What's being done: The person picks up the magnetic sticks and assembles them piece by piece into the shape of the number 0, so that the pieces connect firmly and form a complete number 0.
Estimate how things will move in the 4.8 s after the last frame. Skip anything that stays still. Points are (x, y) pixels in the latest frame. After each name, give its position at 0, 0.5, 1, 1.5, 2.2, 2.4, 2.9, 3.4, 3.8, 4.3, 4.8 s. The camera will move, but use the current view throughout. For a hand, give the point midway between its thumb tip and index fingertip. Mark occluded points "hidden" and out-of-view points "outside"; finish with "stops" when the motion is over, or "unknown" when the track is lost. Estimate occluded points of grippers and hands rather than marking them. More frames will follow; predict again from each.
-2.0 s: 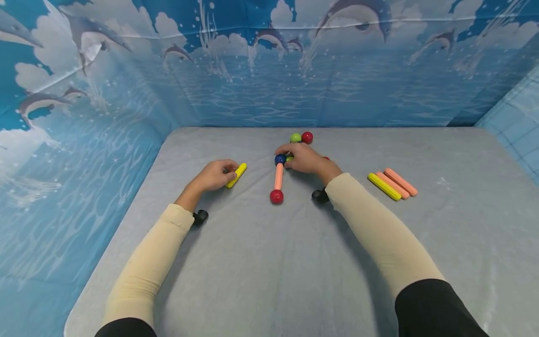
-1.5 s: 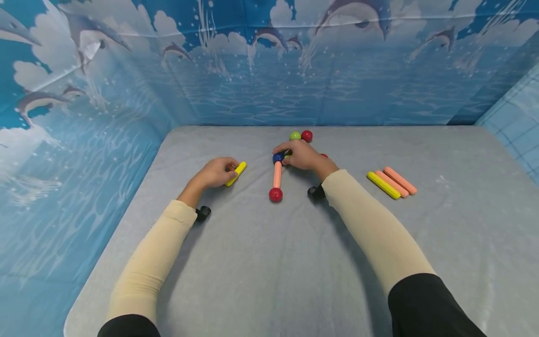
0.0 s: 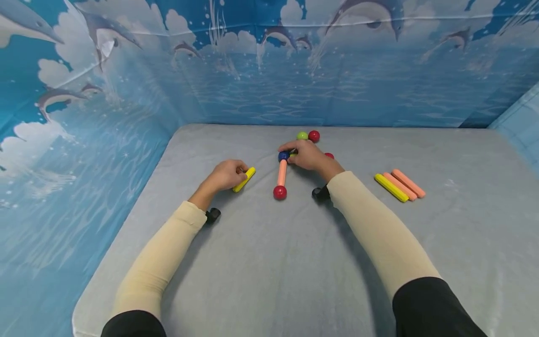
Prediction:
yellow magnetic stick: (244, 180) (248, 186) (260, 202) (274, 217) stops
left hand: (254, 174) (258, 180) (271, 194) (284, 205) (284, 204) (284, 204) (282, 204) (267, 199) (270, 195) (281, 194) (290, 190)
right hand: (290, 157) (292, 155) (291, 155) (292, 156) (291, 156) (291, 156) (292, 155) (331, 158) (351, 163) (343, 162) (325, 146)

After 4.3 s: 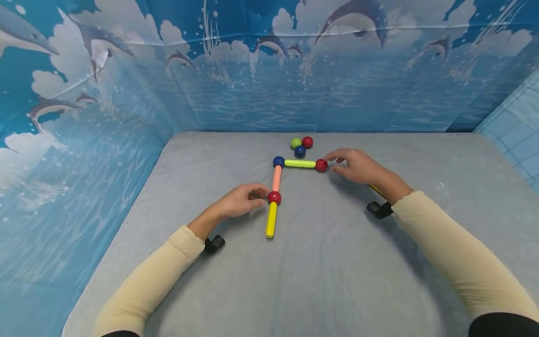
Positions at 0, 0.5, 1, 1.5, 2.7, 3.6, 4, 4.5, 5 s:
blue magnetic ball: (300, 152) (300, 152) (299, 152) (299, 152) (317, 206) (292, 237) (283, 242) (275, 245) (272, 245)
right hand: (336, 164) (318, 150) (307, 149) (306, 150) (323, 209) (299, 240) (290, 246) (282, 248) (278, 248)

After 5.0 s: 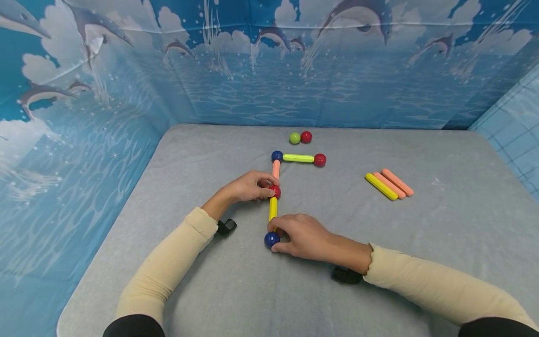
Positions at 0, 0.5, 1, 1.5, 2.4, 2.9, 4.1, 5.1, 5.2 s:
yellow magnetic stick: (382, 186) (382, 186) (382, 186) (382, 186) (382, 186) hidden (378, 190) (339, 222) (335, 226)
left hand: (285, 190) (285, 189) (287, 186) (289, 184) (287, 183) (274, 194) (280, 234) stops
right hand: (279, 243) (277, 242) (279, 238) (284, 234) (321, 165) (350, 180) (380, 188) (343, 222) (340, 226)

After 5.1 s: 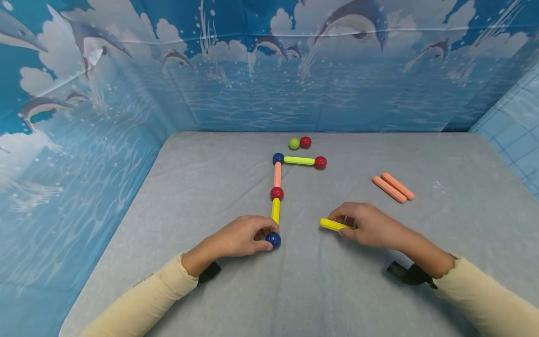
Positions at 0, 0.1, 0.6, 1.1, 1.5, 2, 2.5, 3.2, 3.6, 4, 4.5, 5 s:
yellow magnetic stick: (339, 227) (335, 231) (322, 240) (308, 243) (303, 241) stops
right hand: (343, 228) (339, 232) (325, 240) (311, 244) (305, 242) (302, 243) (305, 230) (329, 154) (321, 143) (313, 139) (318, 143) (324, 144)

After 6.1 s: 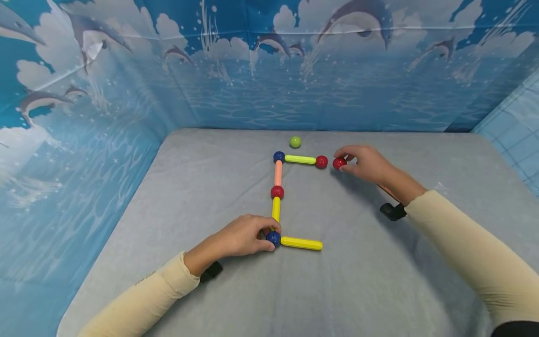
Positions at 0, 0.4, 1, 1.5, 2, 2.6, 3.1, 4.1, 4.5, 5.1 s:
red magnetic ball: (339, 164) (330, 198) (329, 217) (334, 232) (330, 236) (330, 245) stops
left hand: (286, 243) (285, 243) (287, 244) (286, 245) (286, 245) (286, 245) (285, 245) (287, 244) (284, 208) (289, 194)
right hand: (347, 164) (338, 199) (337, 219) (340, 236) (335, 239) (336, 249) (336, 252) (339, 249) (372, 203) (401, 195)

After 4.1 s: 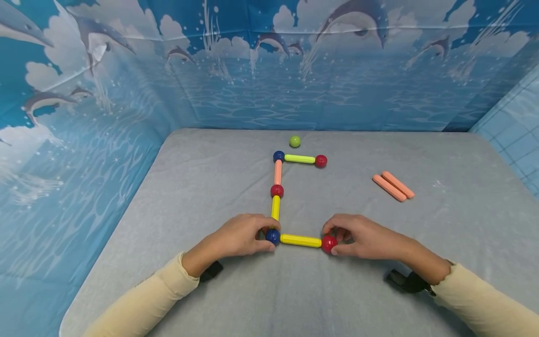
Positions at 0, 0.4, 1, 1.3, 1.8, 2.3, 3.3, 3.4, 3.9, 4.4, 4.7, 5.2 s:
salmon-pink magnetic stick: (389, 188) (389, 188) (388, 188) (383, 193) (379, 194) (368, 197) (356, 202) (355, 204) (352, 214) (349, 221) (345, 224) (338, 214)
left hand: (285, 239) (283, 204) (288, 191) stops
right hand: (336, 243) (369, 199) (399, 192) (391, 194) (384, 188) (371, 190) (359, 193) (358, 195) (354, 205) (351, 213) (348, 214) (344, 205)

